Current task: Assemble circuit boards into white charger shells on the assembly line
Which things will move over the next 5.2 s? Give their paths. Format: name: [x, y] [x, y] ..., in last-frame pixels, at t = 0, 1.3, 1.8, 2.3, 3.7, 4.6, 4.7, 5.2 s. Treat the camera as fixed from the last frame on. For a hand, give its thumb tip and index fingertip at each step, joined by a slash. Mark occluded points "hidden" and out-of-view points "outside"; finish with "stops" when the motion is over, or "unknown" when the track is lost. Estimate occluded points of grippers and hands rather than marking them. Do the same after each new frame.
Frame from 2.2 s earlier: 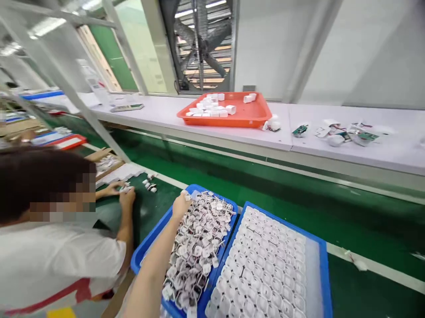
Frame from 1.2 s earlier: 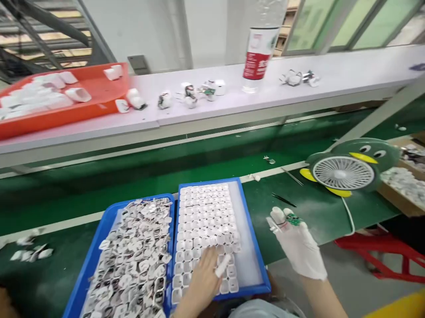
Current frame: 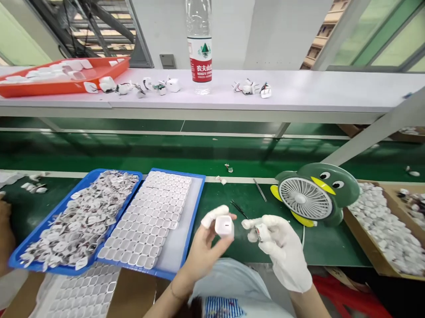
white charger shell: [224, 226] [248, 245] [251, 246] [242, 234] [52, 187] hidden hidden hidden
green circuit board with white plug cap: [261, 233] hidden [250, 229] [235, 217] hidden hidden hidden hidden
left hand: [229, 233]/[227, 210] [250, 254]/[258, 236] [256, 248]/[249, 245] [241, 223]/[241, 234] [57, 182]/[57, 182] [102, 189]/[106, 186] [140, 220]/[143, 219] [167, 233]/[173, 234]
right hand: [262, 240]/[263, 223] [271, 253]/[263, 227] [264, 266]/[274, 228] [252, 254]/[252, 218] unknown

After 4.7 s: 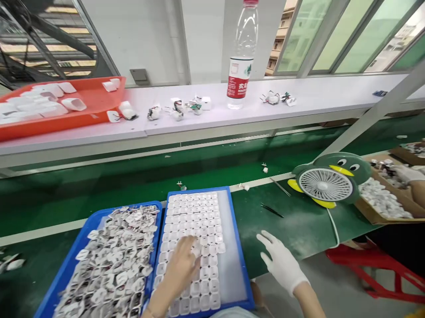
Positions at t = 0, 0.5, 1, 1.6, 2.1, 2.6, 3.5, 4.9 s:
white charger shell: hidden hidden [247, 263] [315, 230] [305, 234] [299, 230] [340, 241] [350, 244]
green circuit board with white plug cap: [265, 169] [265, 169] [260, 172] [323, 212] [340, 216] [350, 225] [349, 236] [346, 227]
left hand: [193, 252]/[195, 249] [227, 257]/[230, 255] [250, 262]/[238, 253] [318, 234]/[306, 213] [316, 225]/[301, 225] [310, 229]/[291, 214] [341, 248]/[339, 223] [354, 249]/[345, 238]
right hand: [267, 250]/[258, 235] [261, 180]/[259, 176] [258, 164]/[255, 162] [332, 203]/[316, 201] [357, 204]/[334, 202] [360, 233]/[357, 217] [356, 241]/[358, 211] [356, 250]/[368, 227]

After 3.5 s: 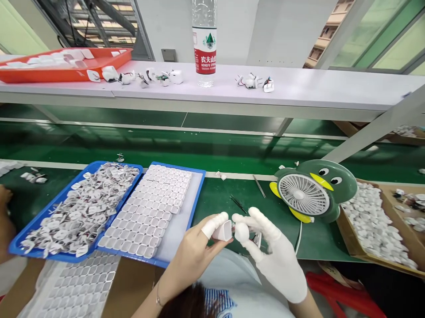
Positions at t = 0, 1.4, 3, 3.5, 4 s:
white charger shell: [224, 231] [219, 232] [230, 254] [225, 236] [209, 218]
green circuit board with white plug cap: [242, 232] [236, 221] [237, 285] [220, 219] [204, 207]
left hand: [227, 239]/[228, 214] [224, 238]/[216, 224] [238, 284]/[241, 245] [226, 231]/[222, 229] [204, 207]/[208, 210]
right hand: [243, 237]/[249, 208] [229, 241]/[233, 219] unknown

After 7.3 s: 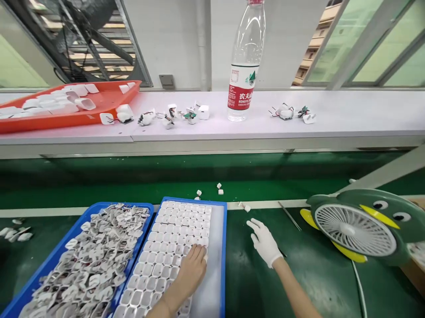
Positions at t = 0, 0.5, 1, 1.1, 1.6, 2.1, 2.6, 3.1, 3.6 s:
white charger shell: hidden hidden [205, 285] [217, 284] outside outside outside outside outside
green circuit board with white plug cap: [220, 188] [247, 206] [285, 231] [297, 247] outside outside outside outside outside
left hand: [204, 260]/[207, 259] [201, 288]/[207, 292] [213, 283]/[210, 276] [224, 288]/[215, 275] outside/[249, 313] outside outside outside outside

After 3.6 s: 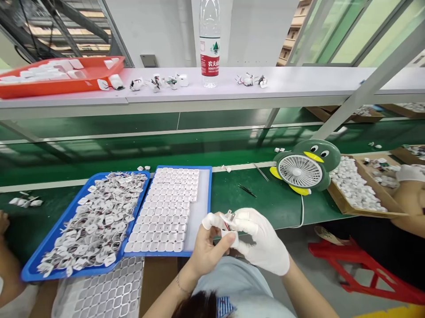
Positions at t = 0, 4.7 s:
left hand: [232, 234]/[226, 232] [238, 207]/[237, 206]

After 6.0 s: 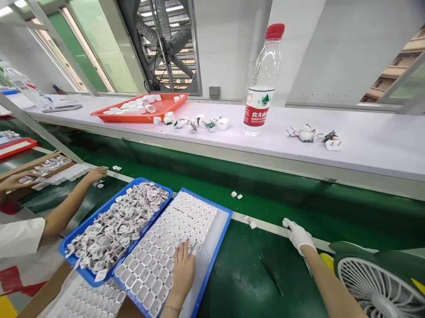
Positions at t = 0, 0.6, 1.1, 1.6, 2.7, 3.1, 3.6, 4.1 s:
white charger shell: hidden [206, 249] [224, 267] [203, 309] outside outside outside outside
green circuit board with white plug cap: [286, 223] [275, 209] [265, 269] outside hidden outside outside hidden
left hand: [190, 258]/[196, 263] [209, 253]/[206, 244] [228, 276]/[221, 249] outside/[212, 280] outside outside outside outside
right hand: [285, 225]/[286, 221] [279, 206]/[270, 202] [273, 253]/[257, 246] outside/[244, 289] outside outside outside unknown

